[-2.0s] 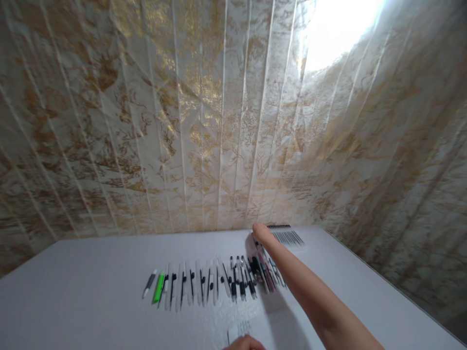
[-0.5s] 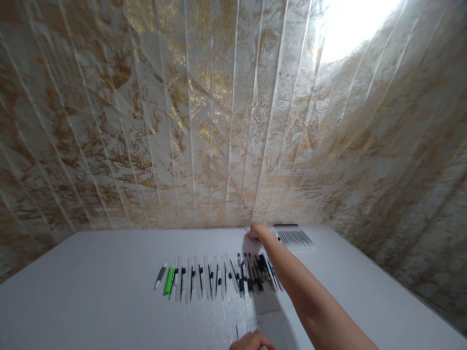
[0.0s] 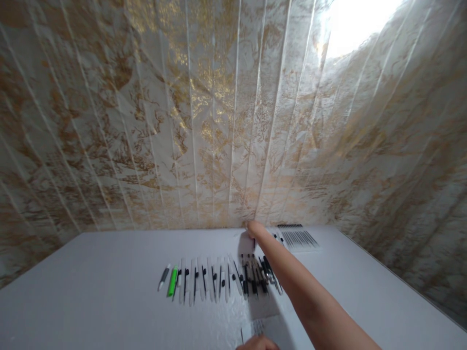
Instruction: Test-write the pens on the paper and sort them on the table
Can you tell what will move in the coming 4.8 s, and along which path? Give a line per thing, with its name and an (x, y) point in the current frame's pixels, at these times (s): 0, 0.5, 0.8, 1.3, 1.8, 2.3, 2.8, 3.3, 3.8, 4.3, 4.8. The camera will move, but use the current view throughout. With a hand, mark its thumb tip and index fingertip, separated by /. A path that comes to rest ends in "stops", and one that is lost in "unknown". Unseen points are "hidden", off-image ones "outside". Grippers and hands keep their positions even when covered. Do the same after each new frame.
clear pen with black end: hidden hidden (266, 232) (314, 247) (304, 249) (263, 267) (258, 263) (252, 268) (251, 259) (260, 266) (258, 265)
thin black ink refill: hidden hidden (258, 244) (274, 250) (297, 257) (273, 301) (231, 248) (234, 250) hidden hidden hidden
small black pen end cap: hidden (236, 232) hidden hidden hidden hidden hidden hidden hidden (241, 255) (243, 257)
right hand: (244, 230)/(245, 226) (243, 224)/(245, 221) (256, 231)/(257, 231) (309, 236)/(303, 237) (300, 235)/(295, 244) (255, 266)/(258, 285) (261, 266)/(257, 275) (252, 272)/(246, 276) (253, 263)/(254, 268) (256, 267)/(255, 267) (259, 267)/(257, 269)

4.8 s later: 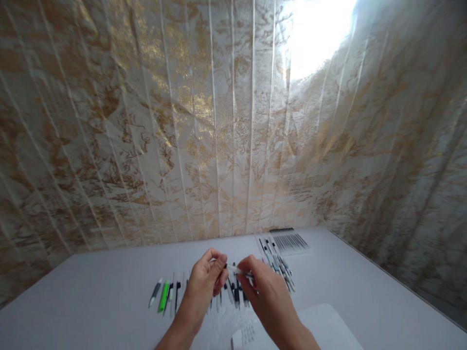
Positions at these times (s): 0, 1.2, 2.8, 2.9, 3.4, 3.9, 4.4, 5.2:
clear pen with black end: (242, 272) (240, 277) (247, 309) (244, 331) (280, 325) (279, 335) stops
small black pen end cap: (225, 265) hidden hidden hidden (303, 330) (300, 333) stops
left hand: (227, 252)/(223, 264) (235, 259)/(229, 270) stops
right hand: (243, 274)/(241, 276) (238, 278)/(243, 278) (235, 277)/(228, 304) (231, 292)/(226, 321) (265, 327)/(262, 327) (261, 339)/(263, 345) stops

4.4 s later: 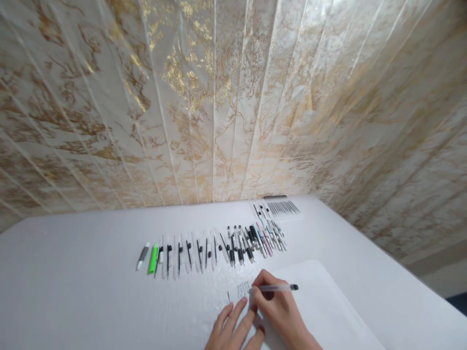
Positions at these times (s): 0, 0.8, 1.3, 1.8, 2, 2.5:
clear pen with black end: (274, 288) (274, 289) (275, 289) (275, 289) (279, 287) (292, 326)
small black pen end cap: (295, 287) (294, 287) (295, 289) (295, 287) (300, 289) (336, 343)
left hand: (256, 349)/(261, 329) (253, 344)/(260, 329) (254, 346)/(260, 330) (255, 349)/(260, 331) (253, 345)/(260, 329) (232, 298)/(226, 275)
right hand: (255, 290)/(257, 297) (255, 293)/(257, 299) (257, 291)/(258, 298) (257, 293)/(259, 300) (257, 286)/(260, 294) (258, 317)/(257, 319)

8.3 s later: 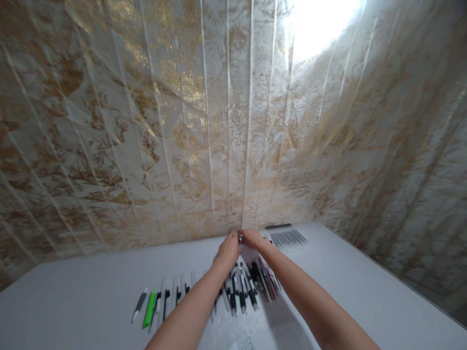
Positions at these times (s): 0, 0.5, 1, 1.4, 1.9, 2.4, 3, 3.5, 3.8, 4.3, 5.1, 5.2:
clear pen with black end: (242, 236) (234, 231) (223, 299) (200, 291) (244, 316) (248, 325) (245, 329) (233, 326) (227, 303) (230, 309) (226, 312) (223, 315)
thin black ink refill: hidden hidden (242, 333) (245, 343) (278, 282) (265, 297) (264, 301) hidden hidden hidden hidden hidden
small black pen end cap: hidden hidden hidden hidden hidden hidden hidden (243, 281) (253, 276) (244, 298) (242, 303) hidden
left hand: (243, 244)/(240, 239) (223, 244)/(222, 244) (231, 287)/(227, 294) (198, 267)/(202, 278) (253, 315)/(256, 323) (264, 325)/(259, 342) (266, 328)/(258, 348) (243, 300)/(243, 318) (238, 298)/(234, 321) (240, 305)/(237, 326) (239, 310)/(241, 319) (237, 312)/(239, 322)
right hand: (238, 241)/(238, 236) (230, 241)/(231, 240) (219, 314)/(224, 324) (228, 320)/outside (279, 256)/(267, 260) (272, 265)/(258, 273) (269, 272)/(252, 275) (247, 280)/(233, 267) (252, 278)/(247, 272) (242, 301)/(236, 302) (235, 305)/(243, 312) (235, 301)/(244, 319)

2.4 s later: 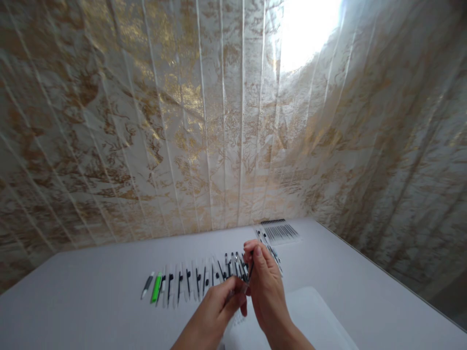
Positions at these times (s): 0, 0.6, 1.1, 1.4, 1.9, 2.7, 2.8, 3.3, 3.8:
clear pen with black end: (236, 293) (234, 295) (224, 292) (220, 276) (222, 280) (220, 284) stops
small black pen end cap: hidden hidden (233, 258) (241, 254) (234, 271) (233, 277) hidden hidden hidden
left hand: (249, 291)/(246, 306) (250, 292)/(244, 309) (232, 272)/(233, 287) (228, 271)/(226, 289) (230, 276)/(228, 294) (230, 282)/(232, 290) (228, 284)/(231, 292) (228, 285)/(232, 289) (228, 285)/(233, 289)
right hand: (257, 246)/(246, 253) (253, 251)/(241, 254) (236, 257)/(226, 248) (240, 255)/(236, 252) (232, 273)/(227, 274) (227, 278)/(233, 285) (227, 276)/(235, 291) (234, 270)/(240, 289) (230, 274)/(236, 288)

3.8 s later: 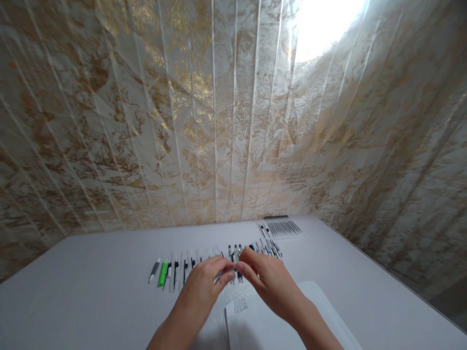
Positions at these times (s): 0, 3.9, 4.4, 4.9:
clear pen with black end: (225, 274) (270, 298) stops
right hand: (237, 263)/(242, 276) (253, 300)/(254, 307) stops

